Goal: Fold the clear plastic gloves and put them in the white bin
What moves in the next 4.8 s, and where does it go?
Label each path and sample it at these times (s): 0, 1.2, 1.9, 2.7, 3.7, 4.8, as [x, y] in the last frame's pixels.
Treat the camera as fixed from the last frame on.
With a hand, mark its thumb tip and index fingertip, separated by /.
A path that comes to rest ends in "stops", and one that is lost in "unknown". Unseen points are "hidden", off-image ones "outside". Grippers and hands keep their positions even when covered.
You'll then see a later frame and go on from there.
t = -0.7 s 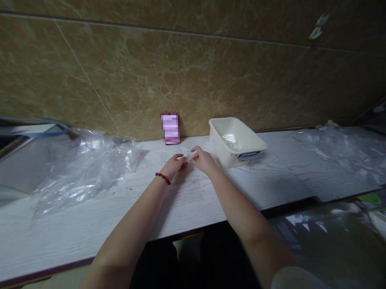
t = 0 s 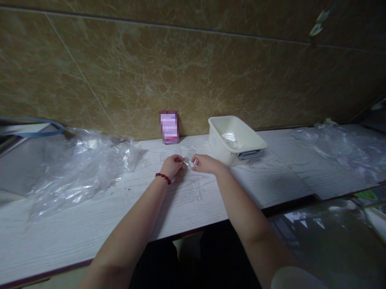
clear plastic glove: [184, 177] [185, 176] [185, 174] [181, 174] [182, 164] [177, 156]
left hand: [183, 163]/[184, 162] [192, 179]/[190, 168] [192, 180]/[189, 170] [161, 210]/[165, 198] [166, 156]/[165, 158] [164, 153]/[165, 151]
right hand: [193, 170]/[192, 163] [197, 174]/[192, 164] [196, 165]/[192, 162] [195, 169]/[191, 161] [204, 173]/[191, 160] [188, 152]/[189, 153]

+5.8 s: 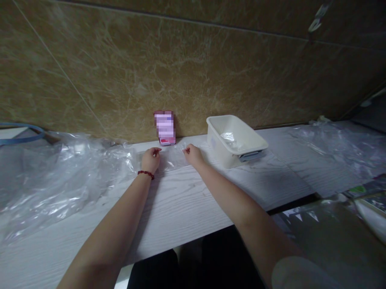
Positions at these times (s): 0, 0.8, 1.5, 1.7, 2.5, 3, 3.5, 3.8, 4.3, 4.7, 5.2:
left hand: [158, 153]/[161, 150] [171, 159]/[166, 154] [154, 156]/[150, 148] [150, 157]/[148, 151] [172, 162]/[172, 153] [172, 162]/[168, 153] [172, 161]/[166, 152] [184, 167]/[178, 157] [184, 169]/[178, 159] [180, 166]/[178, 157] [173, 151]/[178, 149]
right hand: [184, 150]/[185, 151] [183, 152]/[185, 153] [183, 152]/[186, 152] [183, 152]/[186, 152] [182, 149]/[183, 146] [176, 158]/[178, 149] [191, 152]/[195, 145] [192, 158]/[194, 153] [191, 166]/[185, 158] [186, 158]/[183, 157] [190, 152]/[187, 148]

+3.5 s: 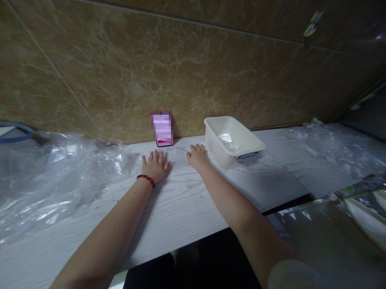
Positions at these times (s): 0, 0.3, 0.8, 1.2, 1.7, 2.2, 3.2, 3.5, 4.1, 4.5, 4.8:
left hand: [169, 162]/[162, 153] [181, 169]/[176, 158] [182, 170]/[175, 161] [177, 167]/[175, 158] [170, 152]/[176, 150] [167, 156]/[171, 150] [168, 155]/[165, 147] [167, 155]/[165, 148] [167, 158]/[167, 148] [167, 161]/[169, 149] [168, 164]/[171, 152]
right hand: [188, 153]/[192, 146] [190, 160]/[192, 154] [188, 167]/[182, 159] [183, 159]/[180, 158] [188, 153]/[185, 149] [186, 155]/[184, 153] [183, 158]/[183, 146] [182, 162]/[182, 151] [184, 157]/[187, 148] [186, 153]/[190, 147] [187, 153]/[187, 144]

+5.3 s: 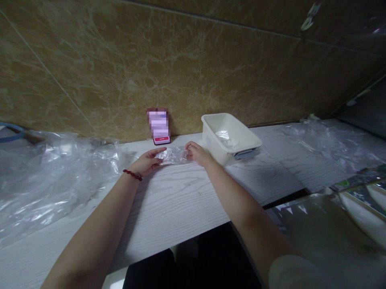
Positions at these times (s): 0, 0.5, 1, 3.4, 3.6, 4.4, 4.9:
clear plastic glove: [174, 155] [174, 154] [176, 156] [230, 140] [231, 144] hidden hidden
left hand: [164, 161]/[166, 149] [168, 164]/[168, 148] [168, 167]/[168, 150] [167, 163]/[171, 153] [167, 163]/[171, 154] [169, 163]/[172, 156] [105, 163]/[98, 156]
right hand: [188, 148]/[187, 147] [184, 154]/[185, 154] [187, 151]/[189, 151] [219, 127]/[221, 128] unknown

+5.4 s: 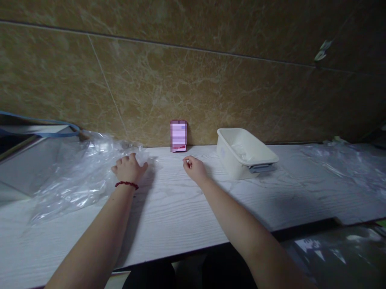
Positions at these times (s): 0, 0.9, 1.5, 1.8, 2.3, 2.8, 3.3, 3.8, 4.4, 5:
clear plastic glove: [138, 157] [167, 171] [172, 172] [171, 173] [175, 171] [172, 167] [176, 157] [180, 139] [182, 172] [183, 178]
left hand: [148, 162]/[134, 154] [159, 165]/[158, 150] [159, 171]/[160, 154] [153, 172]/[156, 152] [151, 168]/[158, 158] [162, 164]/[160, 166] [163, 143]/[162, 146] [168, 128]/[166, 127] [167, 184]/[170, 182] [176, 185]/[179, 175]
right hand: [185, 162]/[183, 162] [184, 161]/[178, 162] [186, 164]/[189, 160] [192, 159]/[195, 156] [194, 158]/[195, 152] [184, 162]/[182, 161] [194, 145]/[192, 143] [198, 134]/[195, 130] [202, 169]/[197, 164] [200, 176]/[198, 175]

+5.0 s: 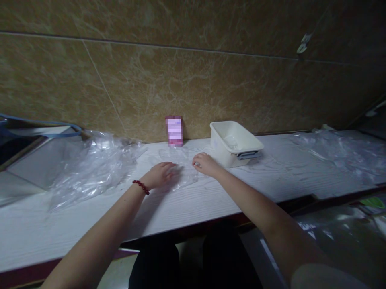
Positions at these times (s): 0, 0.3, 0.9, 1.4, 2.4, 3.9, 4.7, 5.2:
left hand: [173, 174]/[176, 166] [187, 186]/[187, 172] [182, 181]/[184, 171] [182, 161]/[181, 159] [182, 169]/[185, 167] [191, 177]/[189, 167] unknown
right hand: [195, 166]/[193, 165] [198, 164]/[196, 158] [196, 158]/[199, 150] [194, 167]/[194, 148] [194, 169]/[190, 165] [193, 173]/[189, 165] [198, 177]/[192, 166] [197, 162]/[193, 160]

